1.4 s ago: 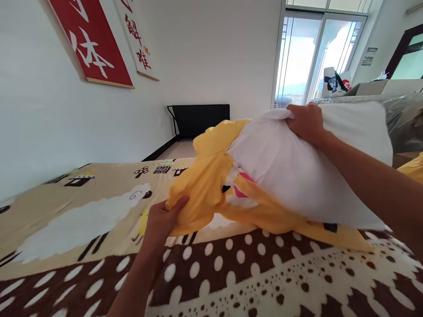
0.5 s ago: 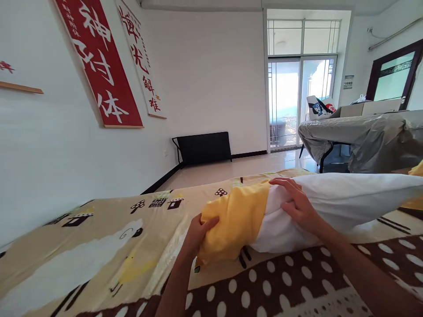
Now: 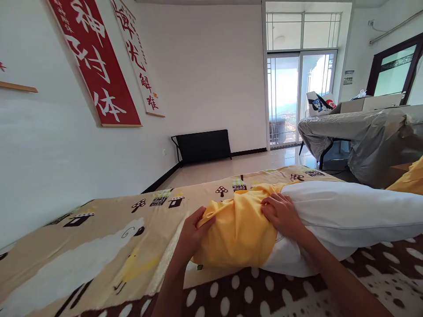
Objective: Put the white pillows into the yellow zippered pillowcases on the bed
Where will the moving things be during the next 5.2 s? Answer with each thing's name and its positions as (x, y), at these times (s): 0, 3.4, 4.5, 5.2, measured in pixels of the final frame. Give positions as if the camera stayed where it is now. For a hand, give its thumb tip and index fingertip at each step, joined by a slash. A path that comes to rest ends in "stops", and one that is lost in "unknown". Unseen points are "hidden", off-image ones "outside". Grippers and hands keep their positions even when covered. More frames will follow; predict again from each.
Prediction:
white pillow: (330, 216) outside (330, 227) (335, 231)
yellow zippered pillowcase: (237, 229) (295, 255) (277, 211) (277, 212)
left hand: (216, 217)/(211, 223) (246, 274)/(248, 244) (227, 235)/(230, 219) (222, 252)/(227, 247)
right hand: (263, 207)/(262, 207) (371, 205)/(355, 191) (253, 209)/(251, 209) (255, 205)/(252, 206)

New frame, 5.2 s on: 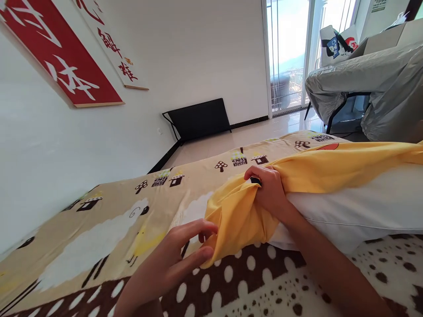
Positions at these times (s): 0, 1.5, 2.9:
white pillow: (354, 210) (374, 205) (365, 226)
yellow zippered pillowcase: (278, 189) (269, 188) (266, 200)
left hand: (209, 243)/(217, 233) (196, 205)/(190, 204) (214, 213)/(211, 221)
right hand: (250, 183)/(246, 184) (287, 245)/(266, 260) (245, 190)/(246, 189)

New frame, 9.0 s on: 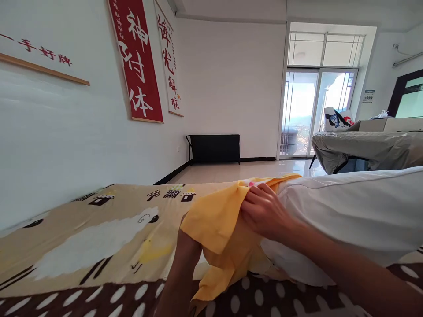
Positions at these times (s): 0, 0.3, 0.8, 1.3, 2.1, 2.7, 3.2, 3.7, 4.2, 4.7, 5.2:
white pillow: (344, 216) (346, 224) (331, 230) (322, 244) (319, 246) (315, 239) (316, 234) (319, 238) (330, 234) (320, 234) (324, 223)
yellow zippered pillowcase: (228, 231) (230, 227) (232, 230) (232, 230) (241, 221) (232, 222) (230, 228) (231, 227) (226, 223) (227, 221) (228, 214)
right hand: (243, 206)/(241, 212) (232, 186)/(228, 181) (212, 202)/(217, 207) (232, 191)/(232, 200) (230, 179)/(233, 190) (229, 185)/(232, 178) (244, 201)/(243, 194) (252, 180)/(254, 183) (252, 172)/(258, 179) (279, 156)/(277, 162) (260, 192)/(253, 184)

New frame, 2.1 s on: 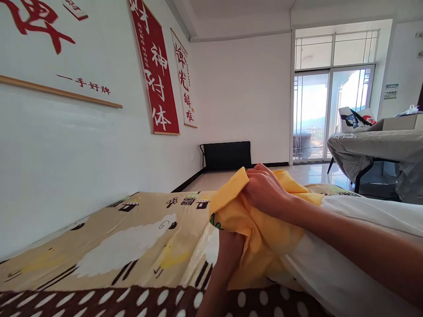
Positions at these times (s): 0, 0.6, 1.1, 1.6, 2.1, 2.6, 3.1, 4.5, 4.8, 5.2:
white pillow: (344, 260) (339, 252) (340, 246) (344, 251) (357, 246) (345, 247) (349, 234) (364, 221) (338, 209) (344, 212)
yellow zippered pillowcase: (258, 229) (248, 230) (246, 236) (247, 235) (242, 231) (243, 229) (244, 221) (252, 230) (247, 225) (256, 229)
left hand: (246, 223)/(244, 209) (222, 215)/(219, 209) (222, 214)/(219, 210) unknown
right hand: (244, 187)/(248, 198) (244, 193)/(246, 185) (259, 209)/(258, 201) (266, 187)/(268, 190) (265, 179)/(272, 186) (293, 163)/(291, 170) (276, 200)/(267, 192) (274, 231)/(263, 226) (284, 219)/(278, 220) (260, 197)/(254, 195)

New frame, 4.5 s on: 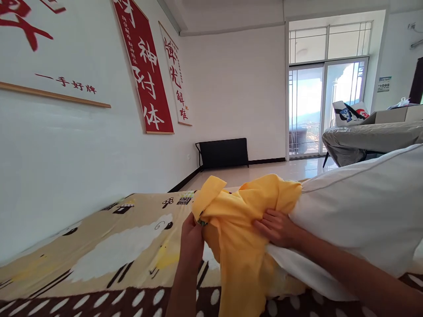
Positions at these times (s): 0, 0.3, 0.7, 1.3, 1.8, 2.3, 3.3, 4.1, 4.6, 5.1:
white pillow: (350, 216) (327, 205) (331, 208) (346, 215) (337, 219) (327, 220) (352, 220) (352, 228) (311, 202) hidden
yellow zippered pillowcase: (243, 229) (239, 224) (247, 228) (252, 235) (248, 238) (242, 260) (248, 230) (250, 241) (244, 237) (238, 238)
left hand: (211, 218)/(207, 209) (207, 212)/(206, 206) (222, 221)/(223, 219) (216, 223)/(224, 210) (218, 222)/(223, 212) unknown
right hand: (265, 228)/(255, 224) (275, 216)/(270, 218) (250, 196)/(244, 194) (243, 200)/(245, 205) (233, 198)/(226, 193) (220, 230)/(206, 226) (229, 192)/(235, 194) (223, 210)/(235, 205) (227, 171)/(231, 184) (216, 208)/(216, 201)

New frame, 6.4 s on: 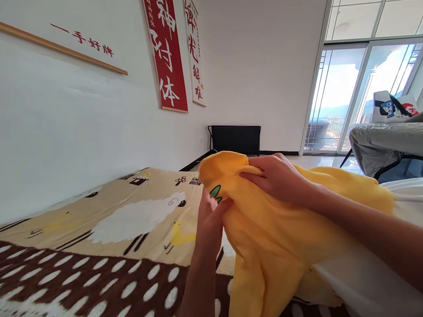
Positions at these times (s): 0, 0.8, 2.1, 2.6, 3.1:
white pillow: (370, 273) outside outside hidden outside
yellow zippered pillowcase: (284, 231) (290, 233) (307, 243) stops
left hand: (235, 194)/(224, 179) (218, 188)/(229, 194) (231, 207)/(227, 204) unknown
right hand: (243, 174)/(257, 181) (237, 172)/(252, 177) (241, 156)/(277, 167) (266, 162)/(250, 156) (271, 154)/(280, 175)

